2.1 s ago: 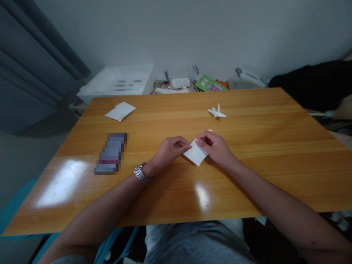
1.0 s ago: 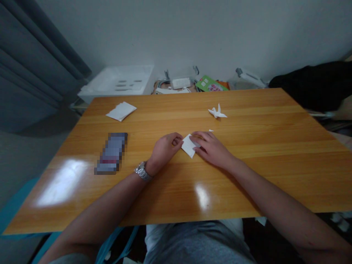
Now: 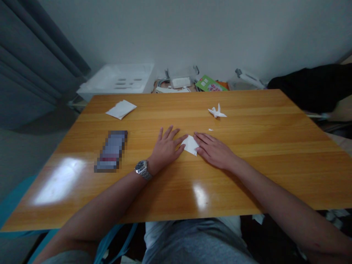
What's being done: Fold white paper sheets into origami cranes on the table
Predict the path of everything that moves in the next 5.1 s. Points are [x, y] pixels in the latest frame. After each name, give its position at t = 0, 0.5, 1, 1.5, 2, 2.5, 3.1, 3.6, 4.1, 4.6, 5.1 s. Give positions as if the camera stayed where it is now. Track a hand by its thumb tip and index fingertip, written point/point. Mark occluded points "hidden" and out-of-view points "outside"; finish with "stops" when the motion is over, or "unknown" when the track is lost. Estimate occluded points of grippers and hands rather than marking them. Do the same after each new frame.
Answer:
left hand: [184, 146]/[188, 136] [185, 145]/[188, 136] [184, 146]/[189, 136] [179, 162]/[184, 148] [183, 158]/[186, 148] [185, 154]/[188, 144] [188, 153]/[189, 144] [191, 158]/[192, 147] [192, 167]/[197, 155] [192, 167]/[196, 158] [193, 167]/[200, 156]

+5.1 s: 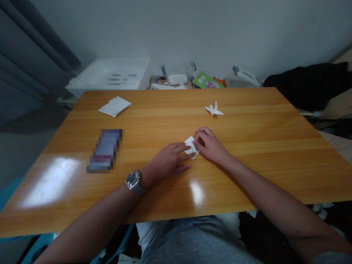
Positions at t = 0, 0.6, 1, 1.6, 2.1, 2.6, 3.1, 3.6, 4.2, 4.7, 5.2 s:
right hand: [195, 142]/[196, 142] [196, 141]/[196, 142] [195, 142]/[196, 142] [195, 141]/[196, 142] [195, 142]/[196, 142] [196, 141]/[197, 143] [196, 141]/[197, 143] [195, 149]/[196, 142] [197, 141]/[197, 140] [197, 139]/[197, 139] [193, 151]/[197, 140]

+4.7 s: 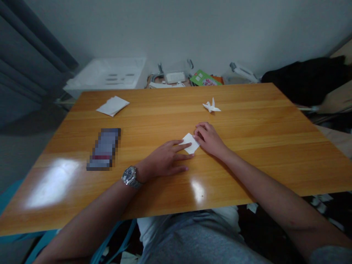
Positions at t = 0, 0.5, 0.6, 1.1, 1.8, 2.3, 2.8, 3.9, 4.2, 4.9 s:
left hand: [186, 169]/[194, 158] [187, 168]/[194, 157] [188, 168]/[194, 157] [187, 169]/[194, 157] [184, 155]/[187, 146] [182, 150]/[184, 145] [181, 144]/[180, 144] [182, 147]/[184, 143] [183, 152]/[187, 145] [188, 159]/[191, 147]
right hand: [195, 136]/[195, 136] [191, 148]/[195, 137] [192, 144]/[195, 137] [195, 137]/[195, 135] [194, 140]/[188, 138] [193, 142]/[187, 141] [189, 148]/[184, 147] [189, 147]/[185, 146] [193, 142]/[189, 142] [197, 141]/[190, 138]

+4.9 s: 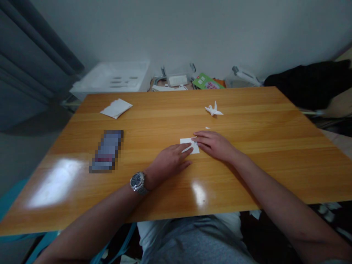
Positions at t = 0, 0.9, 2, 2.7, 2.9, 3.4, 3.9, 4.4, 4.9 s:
right hand: [198, 144]/[192, 141] [199, 143]/[193, 139] [200, 145]/[192, 140] [199, 143]/[192, 138] [199, 144]/[191, 137] [200, 145]/[191, 139] [202, 151]/[192, 147] [201, 144]/[192, 139] [200, 144]/[192, 140]

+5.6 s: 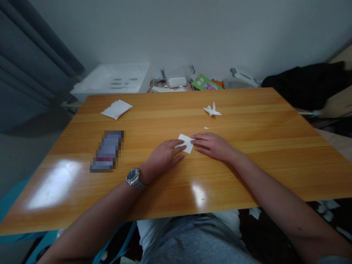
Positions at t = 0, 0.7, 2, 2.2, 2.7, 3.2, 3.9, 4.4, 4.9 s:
small folded white paper square: [185, 144] [186, 147] [186, 148] [186, 151] [185, 151] [184, 153] [188, 147] stops
left hand: [183, 156]/[187, 147] [184, 153]/[187, 150] [183, 144]/[184, 142] [185, 145]/[187, 143] [185, 144]/[184, 143] [185, 145]/[185, 144] [187, 158]/[193, 145] [185, 158]/[189, 146] [187, 159]/[191, 148]
right hand: [197, 148]/[190, 145] [193, 157]/[187, 150] [191, 146]/[192, 146] [190, 146]/[189, 145] [189, 147]/[188, 144] [189, 146]/[189, 145] [193, 143]/[191, 143] [197, 146]/[193, 146] [198, 144]/[194, 145]

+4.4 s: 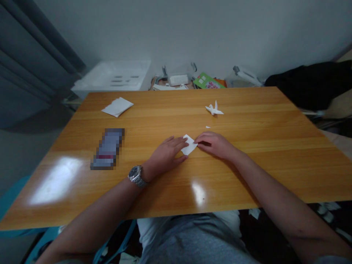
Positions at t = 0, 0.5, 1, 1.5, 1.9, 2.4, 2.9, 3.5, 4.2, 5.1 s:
left hand: [186, 157]/[190, 145] [188, 158]/[192, 147] [188, 164]/[195, 152] [189, 164]/[197, 154] [188, 163]/[196, 154] [187, 162]/[195, 153] [188, 162]/[195, 153] [187, 159]/[196, 154] [187, 165]/[196, 159] [186, 171]/[195, 160]
right hand: [198, 145]/[194, 145] [199, 143]/[195, 144] [197, 142]/[194, 144] [194, 141]/[196, 142] [194, 140]/[196, 141] [193, 140]/[196, 141] [193, 140]/[196, 141] [193, 139]/[196, 141] [192, 139]/[196, 141] [194, 146]/[197, 141]

